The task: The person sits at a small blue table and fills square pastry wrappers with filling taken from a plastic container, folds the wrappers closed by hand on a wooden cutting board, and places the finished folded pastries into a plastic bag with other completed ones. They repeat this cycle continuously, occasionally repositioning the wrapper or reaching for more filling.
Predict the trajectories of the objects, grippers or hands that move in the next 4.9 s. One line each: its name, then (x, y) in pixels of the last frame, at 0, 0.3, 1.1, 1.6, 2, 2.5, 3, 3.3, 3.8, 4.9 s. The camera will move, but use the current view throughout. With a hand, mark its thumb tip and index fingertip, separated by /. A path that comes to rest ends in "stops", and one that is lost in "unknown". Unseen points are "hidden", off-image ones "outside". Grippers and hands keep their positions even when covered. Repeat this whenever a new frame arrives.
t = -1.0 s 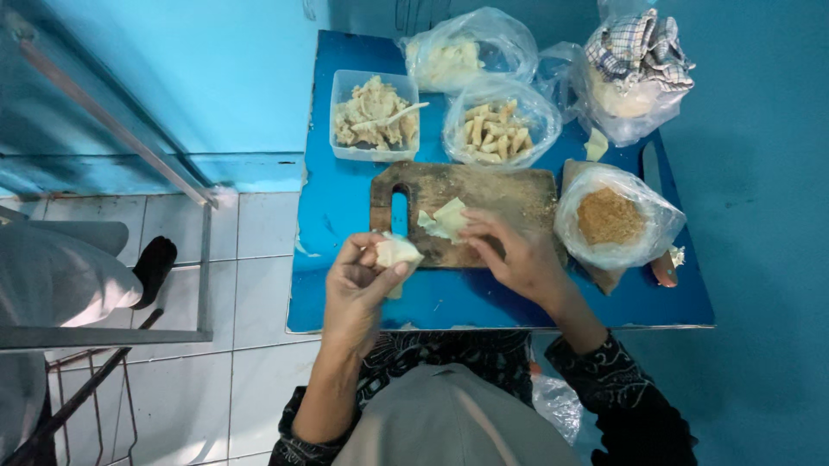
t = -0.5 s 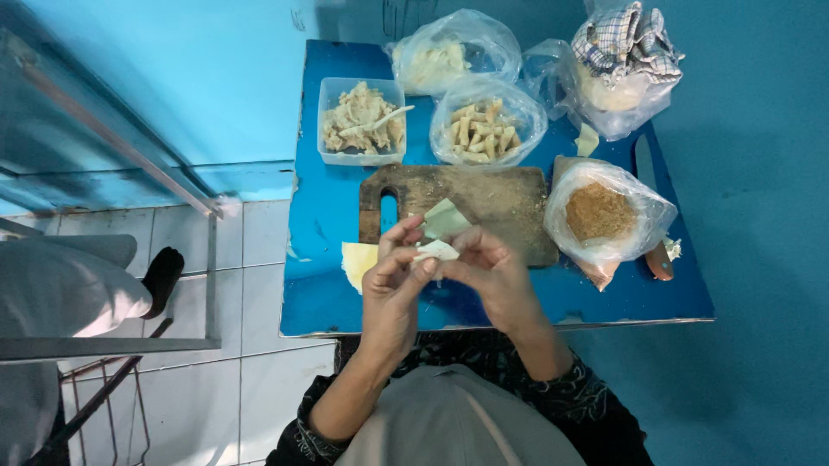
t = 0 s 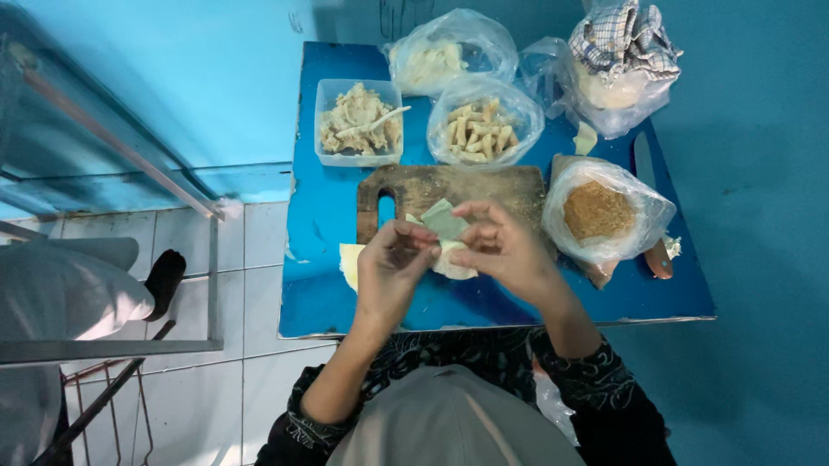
pale pastry wrapper: (452, 260) (453, 236) (452, 236) stops
left hand: (438, 250)/(427, 236) (439, 234)/(429, 226) (436, 250)/(434, 235) (439, 254)/(434, 236) (439, 258)/(440, 234) (433, 260)/(441, 233) (435, 259)/(442, 233) (438, 258)/(450, 235) (405, 234)/(405, 221) (423, 242)/(413, 235)
right hand: (455, 259)/(455, 215) (456, 228)/(460, 189) (466, 225)/(459, 206) (405, 152)/(372, 129) (392, 146)/(393, 153) (479, 233)/(445, 208) (472, 199)/(440, 173) (598, 198)/(603, 170) (560, 235)/(562, 207) (465, 230)/(470, 213)

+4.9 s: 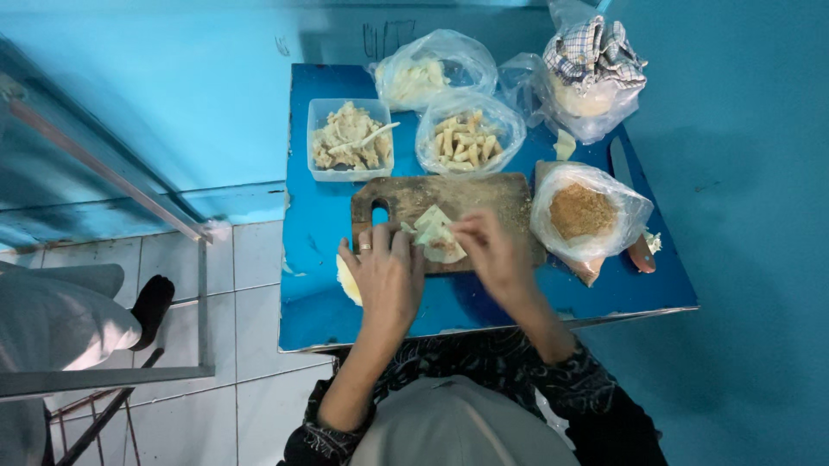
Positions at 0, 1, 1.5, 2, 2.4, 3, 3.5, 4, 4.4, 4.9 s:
left hand: (419, 250)/(408, 243) (420, 254)/(413, 240) (420, 248)/(409, 244) (416, 253)/(419, 235) (424, 248)/(417, 240) (422, 253)/(417, 241) (416, 258)/(426, 241) (416, 246)/(420, 228) (444, 254)/(423, 251) (429, 250)/(419, 255)
right hand: (458, 236)/(462, 220) (482, 243)/(487, 237) (465, 257)/(472, 246) (461, 253)/(469, 247) (458, 254)/(467, 247) (459, 254)/(467, 246) (460, 248)/(466, 239) (450, 253)/(451, 239) (467, 233)/(458, 223) (450, 228)/(442, 221)

